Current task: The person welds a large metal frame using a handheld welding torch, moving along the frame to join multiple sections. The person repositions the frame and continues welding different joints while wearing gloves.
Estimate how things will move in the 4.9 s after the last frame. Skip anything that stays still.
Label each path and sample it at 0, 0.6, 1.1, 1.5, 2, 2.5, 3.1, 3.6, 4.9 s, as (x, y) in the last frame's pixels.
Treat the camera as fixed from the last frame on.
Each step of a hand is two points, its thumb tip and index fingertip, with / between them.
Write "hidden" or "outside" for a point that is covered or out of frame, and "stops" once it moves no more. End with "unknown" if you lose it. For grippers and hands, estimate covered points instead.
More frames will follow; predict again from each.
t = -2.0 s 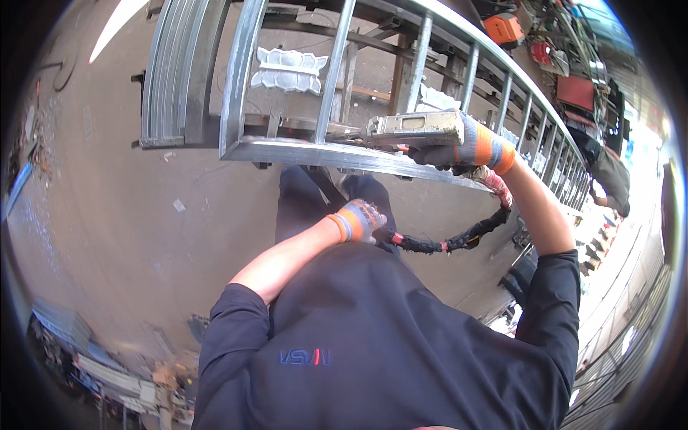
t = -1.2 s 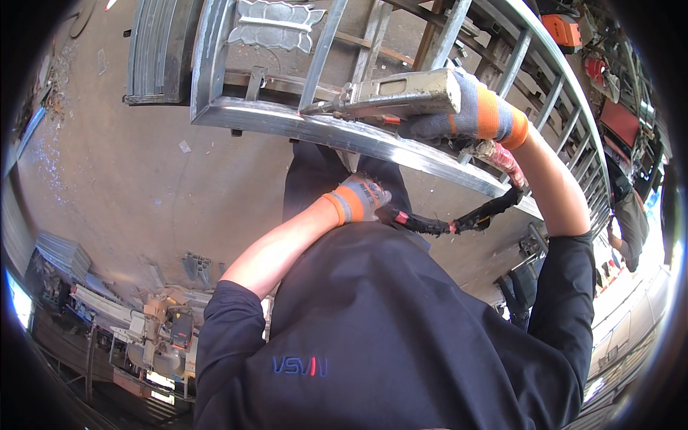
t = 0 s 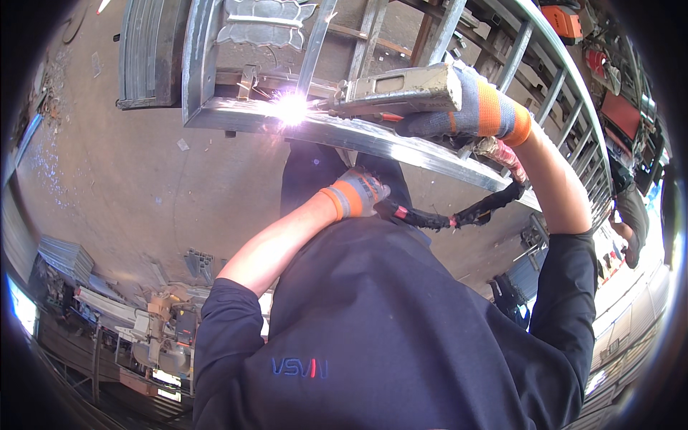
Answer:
handheld welding torch: (398, 91) (406, 95) (439, 102) (492, 138) (481, 137) (480, 138) (483, 141) (483, 143) (525, 164)
black and red torch cable: (455, 220) (455, 221) (459, 224) (482, 232) (487, 228) (486, 232) (485, 231) (486, 232) (510, 230)
left hand: (371, 212)/(376, 195) (373, 214)/(376, 196) (379, 215)/(381, 198) (416, 225)/(416, 208) (422, 227)/(421, 209) (421, 227)/(421, 209) (420, 227)/(421, 209) (422, 226)/(423, 208) (460, 232)/(454, 216)
right hand: (411, 133)/(393, 100) (417, 137)/(402, 107) (450, 140)/(435, 108) (493, 169)/(481, 145) (485, 170)/(470, 147) (484, 171)/(468, 145) (487, 173)/(473, 150) (492, 176)/(478, 151) (525, 188)/(517, 171)

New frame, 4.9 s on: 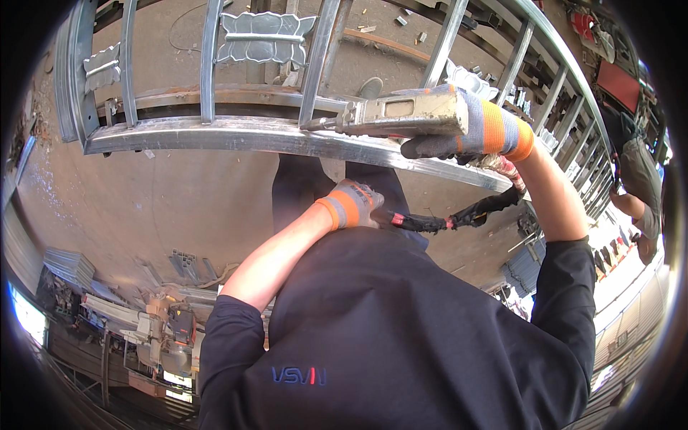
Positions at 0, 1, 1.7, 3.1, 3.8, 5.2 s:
handheld welding torch: (406, 113) (411, 113) (471, 113) (489, 146) (491, 152) (524, 168)
black and red torch cable: (453, 221) (454, 222) (465, 222) (495, 243) (493, 242) (517, 243)
left hand: (374, 225)/(370, 206) (384, 225)/(371, 206) (395, 227)/(381, 208) (433, 248)/(427, 229) (432, 251)/(424, 231) (473, 246)/(466, 229)
right hand: (410, 153)/(397, 128) (420, 153)/(406, 126) (480, 155)/(459, 117) (495, 176)/(481, 156) (497, 178)/(487, 157) (531, 195)/(521, 168)

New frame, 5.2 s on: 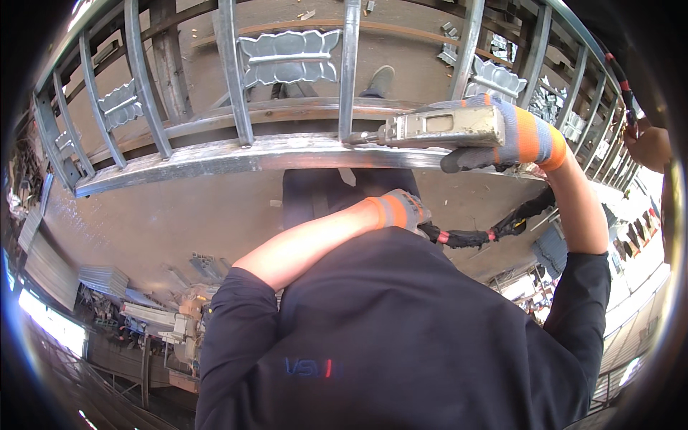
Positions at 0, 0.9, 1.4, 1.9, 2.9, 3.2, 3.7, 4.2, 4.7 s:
handheld welding torch: (441, 127) (444, 123) (450, 125) (522, 138) (526, 142) (523, 142) (526, 143) (551, 147) (563, 155)
black and red torch cable: (491, 234) (496, 231) (498, 231) (535, 240) (536, 237) (536, 238) (535, 238) (536, 243) (559, 235)
left hand: (421, 241)/(419, 218) (425, 241)/(421, 218) (427, 239)/(423, 218) (481, 240)/(468, 221) (484, 242)/(469, 223) (485, 246)/(467, 223) (482, 241)/(472, 223) (491, 243)/(477, 225) (522, 236)/(517, 220)
right hand: (459, 168)/(439, 129) (456, 160)/(439, 131) (464, 165)/(446, 131) (531, 173)/(519, 150) (531, 178)/(516, 151) (531, 175)/(517, 154) (533, 177)/(517, 153) (554, 175)/(542, 156) (566, 180)/(556, 163)

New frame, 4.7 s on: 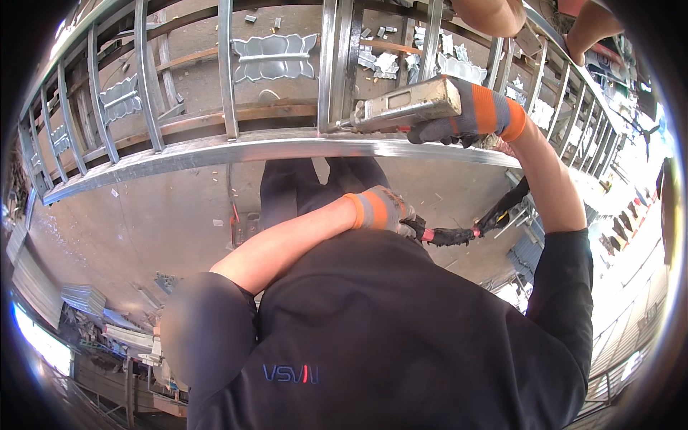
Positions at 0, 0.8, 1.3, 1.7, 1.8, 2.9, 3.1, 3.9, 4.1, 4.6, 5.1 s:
handheld welding torch: (409, 105) (408, 106) (412, 106) (421, 110) (429, 108) (491, 124) (492, 125) (489, 122) (495, 128) (533, 128) (529, 139)
black and red torch cable: (476, 231) (476, 230) (478, 229) (478, 234) (478, 236) (520, 222) (520, 223) (520, 221) (518, 226) (541, 224) (544, 221)
left hand: (410, 237)/(409, 218) (408, 238)/(405, 219) (412, 238)/(408, 219) (412, 242)/(405, 224) (413, 242)/(406, 224) (473, 227)/(466, 211) (475, 228)/(465, 211) (472, 229)/(463, 214) (469, 233)/(457, 219) (499, 229)/(486, 214) (506, 226)/(493, 212)
right hand: (422, 140)/(403, 121) (419, 137)/(403, 123) (424, 138)/(410, 124) (438, 144)/(417, 124) (446, 144)/(427, 122) (497, 148)/(483, 136) (499, 149)/(483, 137) (502, 149)/(486, 128) (505, 156)/(489, 137) (539, 154)/(528, 137) (537, 162)/(526, 143)

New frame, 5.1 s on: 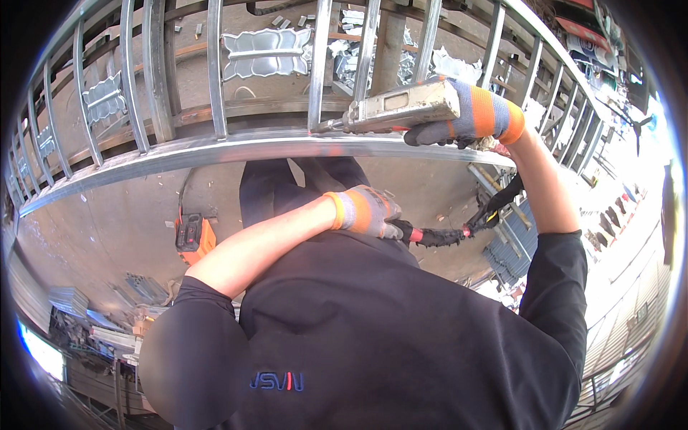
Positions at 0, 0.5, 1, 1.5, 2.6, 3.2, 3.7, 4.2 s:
handheld welding torch: (402, 107) (401, 105) (404, 105) (412, 104) hidden hidden outside (101, 58)
black and red torch cable: (467, 231) (468, 228) (471, 225) (474, 221) (231, 345) (190, 29) (67, 151) (49, 133)
left hand: (399, 237)/(388, 217) (397, 235)/(384, 218) (401, 233)/(388, 216) (402, 229)/(389, 213) (231, 347)/(216, 327) (145, 180)/(136, 171) (65, 255)/(68, 258) (33, 231)/(34, 231)
right hand: (420, 143)/(403, 115) (416, 141)/(401, 120) (421, 140)/(402, 118) (431, 135)/(423, 117) unknown

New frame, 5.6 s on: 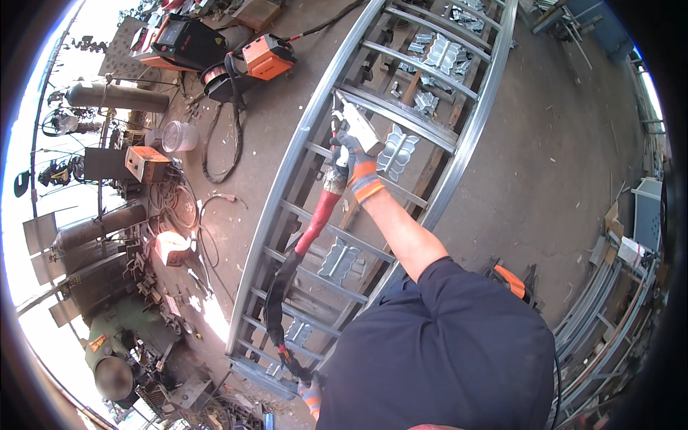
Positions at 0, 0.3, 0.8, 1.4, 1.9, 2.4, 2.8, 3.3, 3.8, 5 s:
handheld welding torch: (358, 128) (358, 127) (358, 126) (359, 129) (356, 146) (334, 185) (331, 182) (333, 180) (333, 182) (317, 230)
black and red torch cable: (278, 290) (278, 291) (279, 292) (281, 295) (276, 310) (278, 335) (273, 331) (276, 332) (277, 331) (281, 353)
left hand: (316, 372)/(308, 370) (317, 373)/(310, 371) (318, 374)/(315, 375) (318, 375)/(314, 377) (315, 383)/(311, 383) (315, 398)/(310, 396) (312, 396)/(307, 394) (313, 394)/(310, 393) (317, 395)/(312, 394) (316, 405)/(312, 404)
right hand: (340, 136)/(340, 138) (341, 134)/(340, 136) (341, 133)/(342, 137) (342, 139)/(339, 139) (340, 156)/(335, 153) (317, 197)/(311, 197) (316, 192)/(313, 192) (317, 190)/(318, 193) (317, 192)/(318, 196) (302, 243)/(296, 240)

